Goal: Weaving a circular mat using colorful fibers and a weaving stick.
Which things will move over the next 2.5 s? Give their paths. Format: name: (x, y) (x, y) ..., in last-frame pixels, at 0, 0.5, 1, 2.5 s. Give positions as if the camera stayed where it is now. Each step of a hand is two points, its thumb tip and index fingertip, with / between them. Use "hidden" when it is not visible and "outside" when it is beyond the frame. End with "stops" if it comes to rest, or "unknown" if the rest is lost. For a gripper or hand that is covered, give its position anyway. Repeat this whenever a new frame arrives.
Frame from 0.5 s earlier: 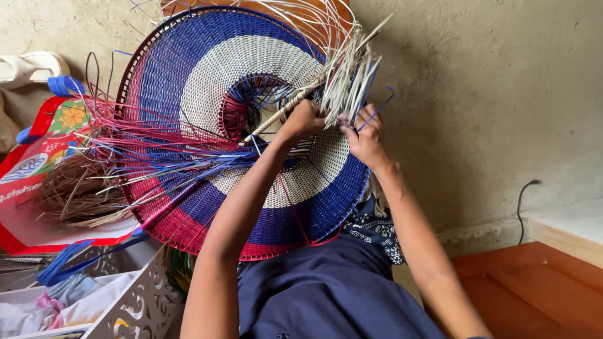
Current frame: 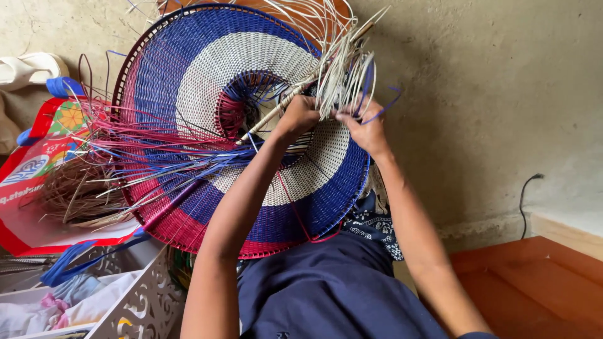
left hand: (330, 118)/(328, 119) (327, 113)/(315, 105) (338, 112)/(328, 109) (326, 112)/(329, 113)
right hand: (335, 118)/(339, 116) (336, 123)/(338, 123) (340, 126)/(343, 127) (347, 99)/(351, 92)

